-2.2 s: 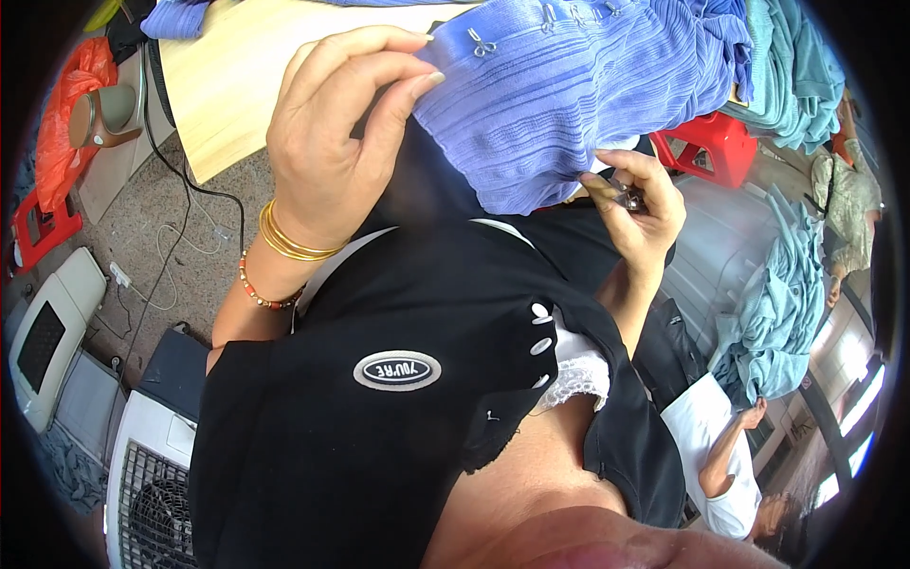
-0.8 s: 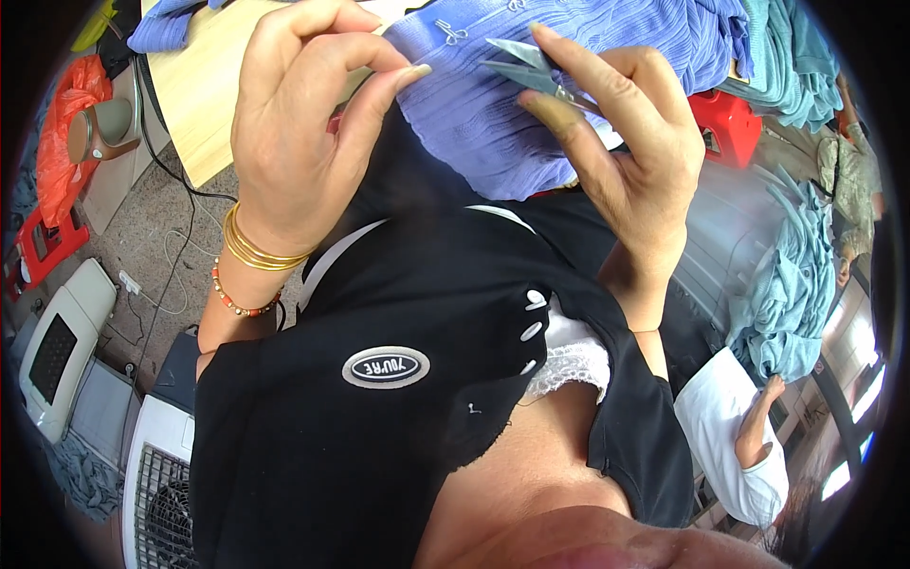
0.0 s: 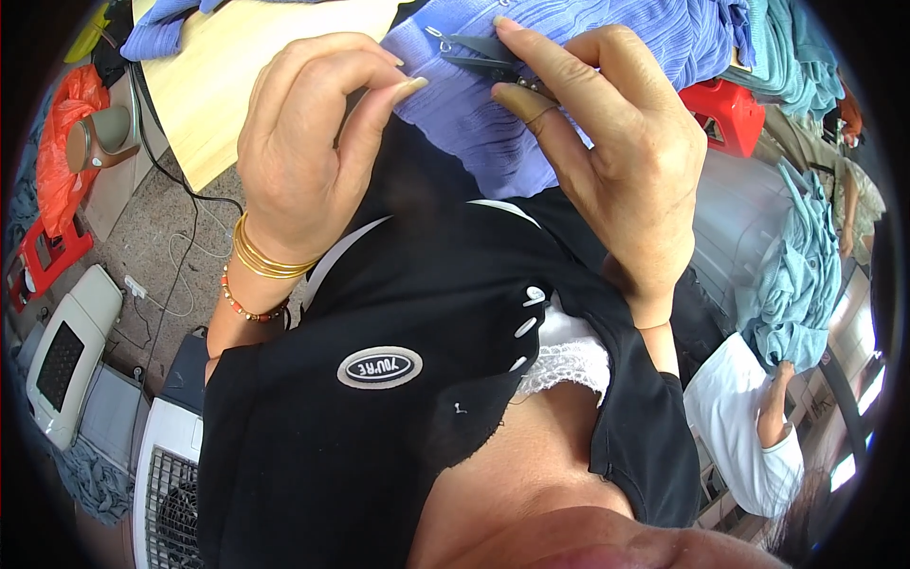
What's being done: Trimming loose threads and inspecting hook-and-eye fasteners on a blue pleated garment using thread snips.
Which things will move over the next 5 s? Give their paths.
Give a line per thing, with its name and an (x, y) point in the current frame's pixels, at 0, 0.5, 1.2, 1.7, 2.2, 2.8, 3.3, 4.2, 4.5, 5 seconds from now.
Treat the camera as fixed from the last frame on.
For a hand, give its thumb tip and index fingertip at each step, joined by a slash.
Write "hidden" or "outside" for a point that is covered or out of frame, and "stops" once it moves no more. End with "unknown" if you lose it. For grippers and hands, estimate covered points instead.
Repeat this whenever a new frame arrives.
blue pleated garment: (481, 107) (475, 104) (483, 108) (457, 115) (553, 19) (580, 60) (547, 87) (538, 86) (535, 85) (529, 87)
thread snips: (506, 65) (499, 58) (515, 68) (468, 88) (433, 90) (540, 141) (585, 72) (583, 42) (575, 36) (616, 35)
left hand: (394, 85)/(387, 64) (393, 92)/(386, 73) (405, 100)/(392, 79) (340, 88)/(313, 39) (371, 97)/(342, 59) (470, 36)/(461, 14) (460, 24)/(442, 12) (456, 14)/(453, 2) (453, 5)/outside (458, 25)/outside
right hand: (507, 100)/(498, 27) (510, 106)/(509, 18) (517, 98)/(508, 34) (480, 116)/(453, 50) (475, 119)/(453, 71) (533, 168)/(535, 102) (575, 104)/(592, 40) (574, 73)/(592, 11) (569, 66)/(584, 7) (596, 50)/(650, 15)

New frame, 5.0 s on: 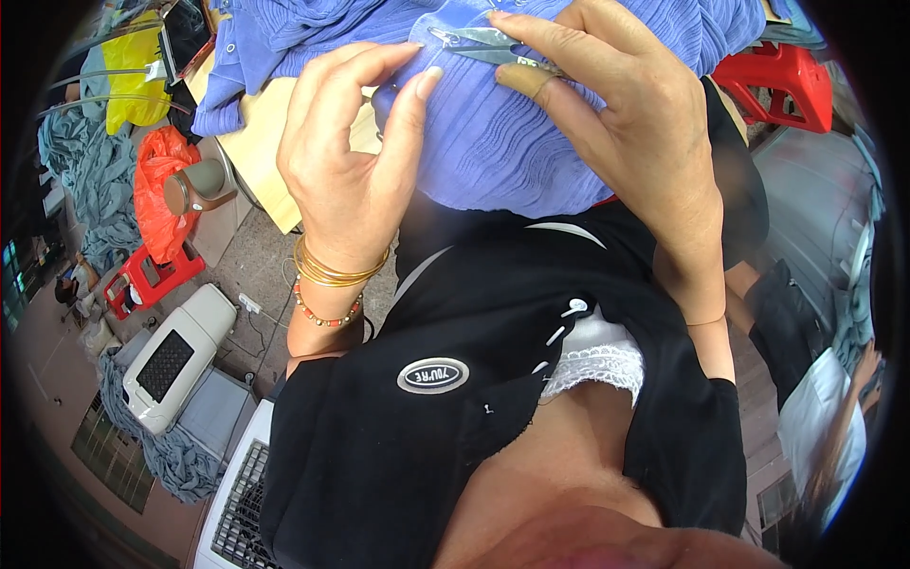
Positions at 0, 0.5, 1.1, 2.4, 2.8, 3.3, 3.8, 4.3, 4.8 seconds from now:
blue pleated garment: (509, 117) (508, 117) (505, 110) (511, 116) (532, 85) (502, 104) (504, 100) (487, 115) (481, 155)
thread snips: (509, 50) (508, 56) (501, 47) (523, 59) (554, 125) (571, 157) (581, 132) (547, 127) (486, 135)
left hand: (426, 80)/(409, 50) (428, 84)/(411, 54) (431, 77)/(420, 59) (388, 75)/(376, 50) (382, 146)/(364, 91) (385, 170)/(371, 137) (431, 130)/(389, 102) (415, 121)/(402, 109) (377, 124)/(387, 109)
right hand: (509, 72)/(521, 10) (523, 93)/(514, 28) (515, 88)/(508, 20) (527, 93)/(516, 34) (541, 155)/(529, 114) (550, 188)/(529, 143) (566, 159)/(558, 98) (552, 154)/(527, 97) (503, 166)/(480, 99)

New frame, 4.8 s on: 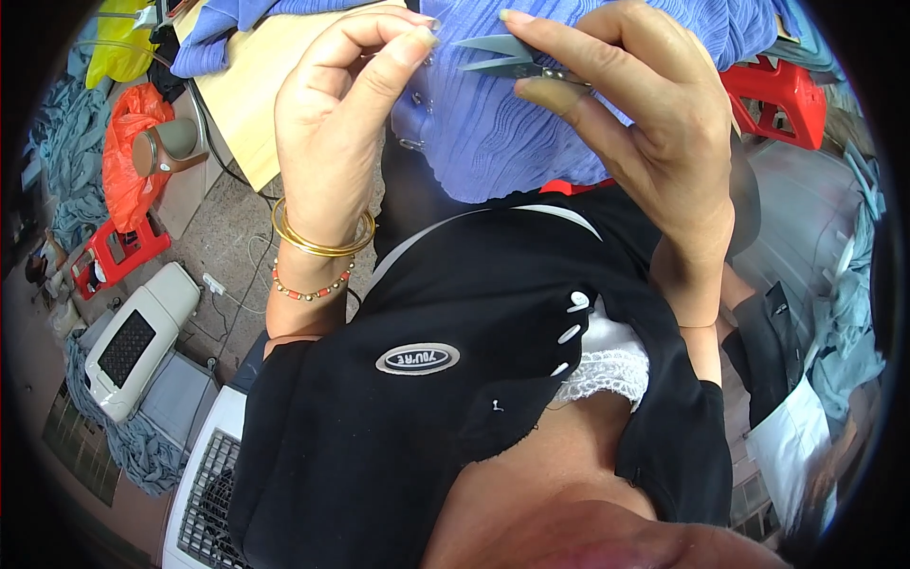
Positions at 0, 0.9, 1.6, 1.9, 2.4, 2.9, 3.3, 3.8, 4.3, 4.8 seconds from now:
blue pleated garment: (505, 97) (509, 108) (548, 83) (544, 80) (547, 71) (554, 81) (555, 81) (577, 57) (557, 51) (567, 63)
thread snips: (529, 61) (482, 54) (545, 11) (534, 6) (603, 2) (653, 39) (659, 43) (655, 55) (633, 10) outside
left hand: (390, 48)/(403, 36) (394, 42)/(409, 29) (408, 34)/(415, 22) (428, 59)/(431, 44) (332, 30)/(363, 15) (452, 77)/(449, 51) (461, 127)/(459, 116) (472, 6)/outside outside outside
right hand: (543, 100)/(530, 21) (523, 93)/(515, 33) (550, 45)/outside (543, 39)/outside (591, 30)/outside (625, 58)/(647, 5) (631, 61)/(654, 11) (629, 76)/(643, 23) (617, 36)/outside unknown

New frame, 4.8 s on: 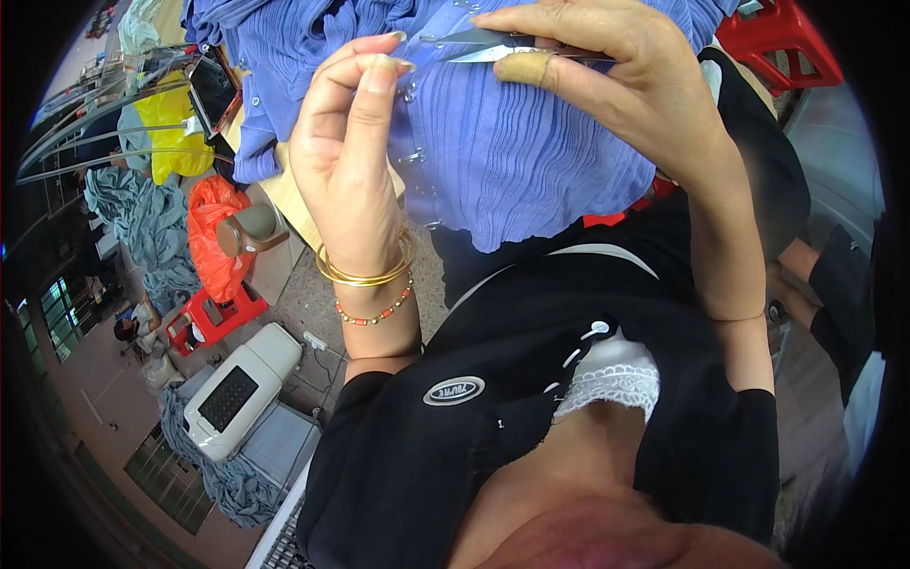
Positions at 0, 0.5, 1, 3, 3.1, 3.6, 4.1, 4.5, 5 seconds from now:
blue pleated garment: (519, 125) (505, 144) (521, 111) (529, 208) (529, 214) (515, 221) (492, 234) (508, 209) (489, 159)
thread snips: (505, 57) (456, 75) (583, 104) (570, 190) (557, 189) (531, 196) (500, 206) (508, 188) (547, 100)
left hand: (373, 70)/(388, 54) (373, 76)/(392, 51) (414, 133)/(362, 90) (474, 192)/(462, 184) (476, 201)/(464, 193) (464, 230)/(452, 225) (430, 211)/(421, 198) (421, 182)/(402, 165) (280, 162)/(268, 156)

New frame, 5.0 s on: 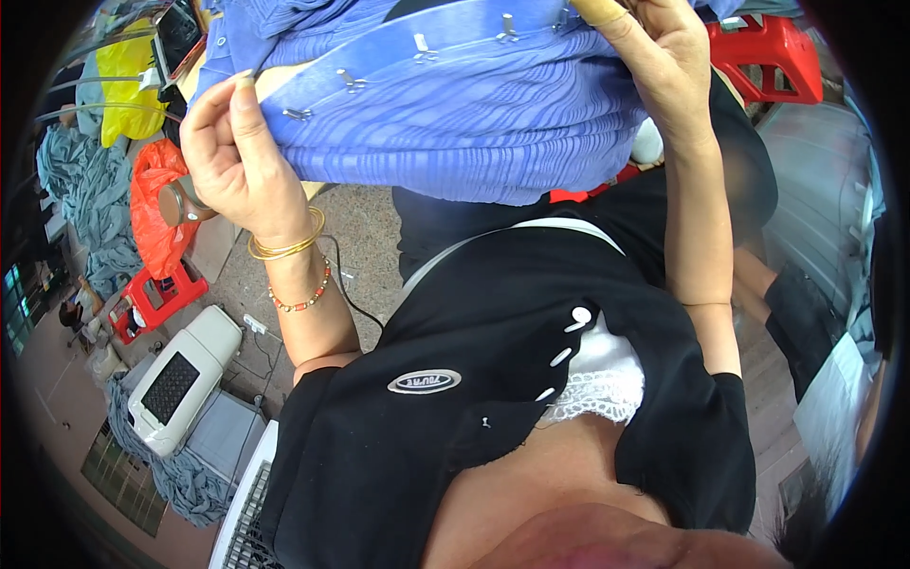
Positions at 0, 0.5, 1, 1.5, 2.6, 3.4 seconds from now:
blue pleated garment: (483, 100) (489, 100) (500, 98) (498, 74) (454, 113) (505, 77)
thread snips: (556, 49) outside (604, 2) hidden (417, 53) (595, 49)
left hand: (241, 88)/(229, 81) (395, 95)/(369, 62) (418, 94)/(403, 72) (397, 74)/(384, 66) (352, 67)/(342, 56) (435, 33)/outside
right hand: outside outside outside/(587, 6) unknown

